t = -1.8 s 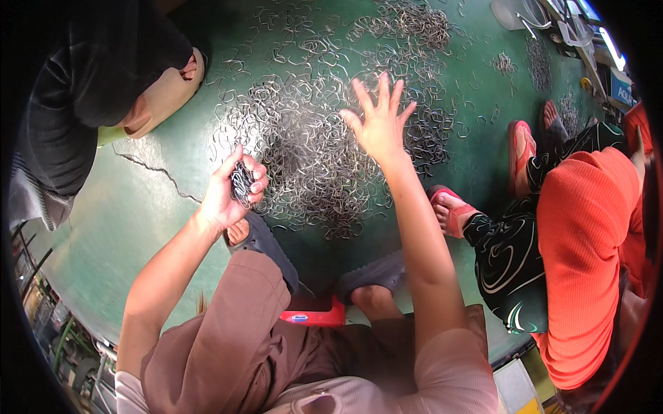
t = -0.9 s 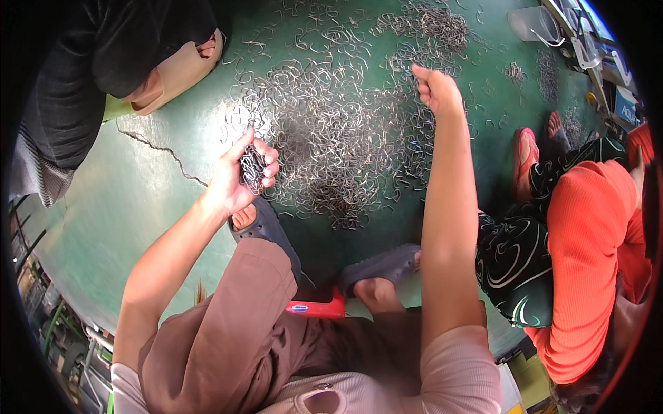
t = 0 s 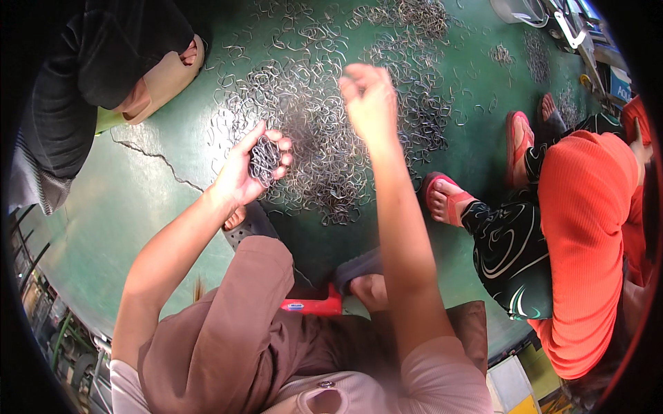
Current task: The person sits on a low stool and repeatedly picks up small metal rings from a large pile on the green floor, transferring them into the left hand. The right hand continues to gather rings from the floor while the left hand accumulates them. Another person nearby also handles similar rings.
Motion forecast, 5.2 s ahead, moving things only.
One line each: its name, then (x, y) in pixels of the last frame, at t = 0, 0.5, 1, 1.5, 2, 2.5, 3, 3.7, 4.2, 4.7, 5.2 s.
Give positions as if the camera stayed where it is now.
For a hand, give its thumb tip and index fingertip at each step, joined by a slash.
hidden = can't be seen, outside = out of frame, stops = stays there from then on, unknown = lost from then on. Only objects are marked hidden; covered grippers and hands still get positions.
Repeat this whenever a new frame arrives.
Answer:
handful of small metal rings: (264, 159) (257, 163) (259, 164) (255, 163) (247, 165) (255, 163) (279, 156) (265, 164) (263, 163) (264, 165) (247, 170)
left hand: (261, 122)/(272, 138) (252, 127)/(263, 142) (258, 127)/(269, 143) (254, 124)/(263, 141) (244, 127)/(253, 145) (252, 123)/(261, 142) (276, 116)/(287, 134) (265, 126)/(276, 144) (263, 125)/(274, 142) (263, 126)/(273, 144) (247, 129)/(256, 147)
right hand: (342, 84)/(348, 76) (376, 48)/(379, 50) (376, 66)/(371, 66) (361, 96)/(366, 87) (391, 70)/(395, 68) (401, 70)/(409, 68) (385, 100)/(393, 100) (365, 87)/(372, 83) (377, 103)/(386, 96) (345, 121)/(371, 99) (325, 69)/(349, 43)

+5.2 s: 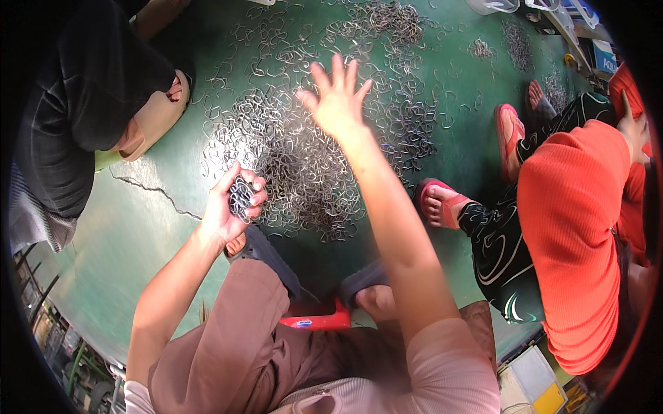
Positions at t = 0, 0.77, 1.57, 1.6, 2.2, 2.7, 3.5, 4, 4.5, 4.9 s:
handful of small metal rings: (240, 199) (228, 197) (260, 185) (259, 185) (245, 191) (236, 192) (228, 194) (245, 187) (240, 191) (234, 192)
left hand: (236, 160)/(246, 177) (220, 162)/(231, 179) (257, 144)/(268, 163) (255, 145)/(266, 164) (237, 153)/(249, 170) (226, 156)/(238, 172) (218, 158)/(231, 174) (234, 152)/(251, 163) (233, 153)/(244, 170) (227, 154)/(238, 172)
right hand: (305, 91)/(325, 61) (406, 56)/(411, 59) (385, 83)/(406, 64) (380, 87)/(402, 67) (307, 168)/(311, 133) (352, 65)/(359, 64) (393, 49)/(397, 49) (285, 151)/(286, 147) (371, 69)/(387, 63) (385, 65)/(383, 68)

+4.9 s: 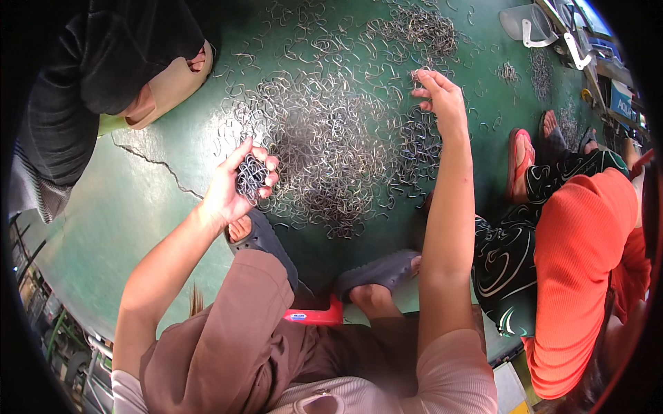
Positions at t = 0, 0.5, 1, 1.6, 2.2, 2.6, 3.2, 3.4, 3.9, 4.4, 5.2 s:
handful of small metal rings: (251, 177) (246, 179) (244, 177) (260, 179) (252, 179) (249, 180) (242, 179) (244, 178) (230, 183) (231, 185) (226, 186)
left hand: (248, 136)/(258, 157) (243, 138)/(253, 159) (239, 138)/(250, 158) (258, 139)/(274, 152) (249, 140)/(257, 162) (246, 141)/(253, 162) (237, 141)/(246, 160) (240, 139)/(249, 159) (222, 147)/(233, 165) stops
right hand: (420, 72)/(417, 74) (425, 89)/(426, 84) (388, 83)/(392, 79) (280, 169)/(281, 159) (310, 149)/(328, 120) (342, 140)/(361, 118) (386, 146)/(410, 131) (339, 157)/(353, 134) (411, 31)/(441, 17) (432, 25)/(440, 18) (358, 75)/(370, 52)

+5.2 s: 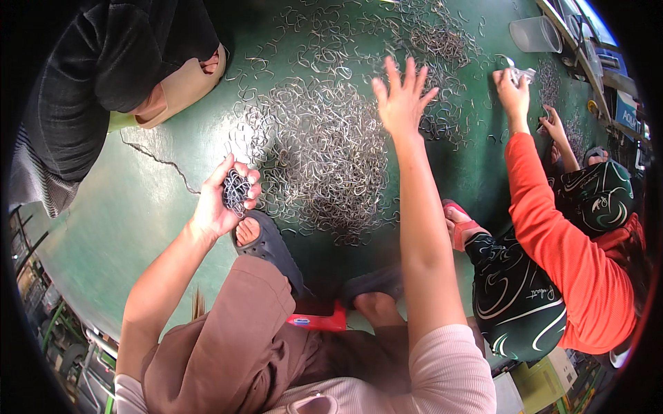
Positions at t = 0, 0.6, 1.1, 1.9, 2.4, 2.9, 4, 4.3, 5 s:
handful of small metal rings: (235, 191) (234, 193) (230, 191) (232, 189) (266, 192) (256, 215) (279, 162) (300, 145) (299, 146)
left hand: (229, 153)/(239, 173) (227, 155)/(237, 175) (223, 154)/(234, 174) (225, 152)/(236, 173) (260, 156)/(278, 167) (253, 175)/(265, 194) (280, 124)/(288, 145) (300, 109)/(311, 125) (301, 109)/(306, 127)
right hand: (368, 85)/(380, 62) (341, 123)/(359, 95) (413, 66)/(414, 60) (417, 62)/(420, 61) (353, 120)/(354, 115) (419, 178)/(419, 164) (378, 89)/(377, 92) (351, 99)/(350, 101) (412, 94)/(425, 80)

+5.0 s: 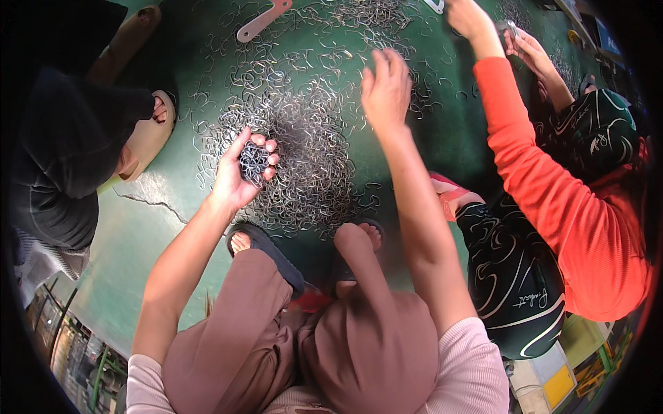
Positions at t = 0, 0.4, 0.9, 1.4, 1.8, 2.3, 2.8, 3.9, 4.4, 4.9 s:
handful of small metal rings: (254, 162) (247, 166) (242, 168) (245, 166) (245, 165) (249, 165) (247, 168) (250, 170) (253, 168) (264, 175)
left hand: (246, 127)/(255, 143) (238, 132)/(249, 148) (235, 133)/(243, 149) (238, 131)/(246, 148) (238, 131)/(245, 147) (243, 131)/(250, 147) (239, 133)/(247, 149) (242, 134)/(251, 151) (246, 133)/(256, 148) (259, 139)/(268, 156)
right hand: (359, 73)/(369, 55) (345, 96)/(354, 72) (440, 76)/(438, 68) (388, 77)/(383, 64) (355, 92)/(348, 78) (347, 144)/(354, 119) (337, 135)/(344, 108) (348, 111)/(346, 103) (322, 102)/(327, 96) (330, 155)/(328, 140)

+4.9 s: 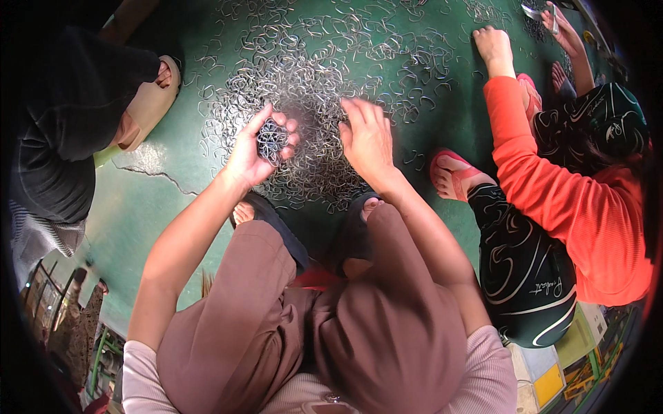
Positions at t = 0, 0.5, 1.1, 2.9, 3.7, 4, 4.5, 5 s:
handful of small metal rings: (271, 141) (264, 135) (255, 139) (235, 139) (256, 121) (256, 131) (250, 114) (243, 119)
left hand: (268, 104)/(276, 121) (260, 97)/(268, 115) (248, 101)/(257, 120) (226, 103)/(236, 119) (247, 85)/(260, 98) (247, 94)/(259, 109) (238, 82)/(256, 89) (231, 85)/(243, 97)
right hand: (342, 124)/(340, 108) (356, 93)/(351, 77) (348, 98)/(348, 72) (394, 8)/(397, 4) (290, 48)/(287, 42) (333, 12)/(335, 9) (274, 56)/(276, 55) outside

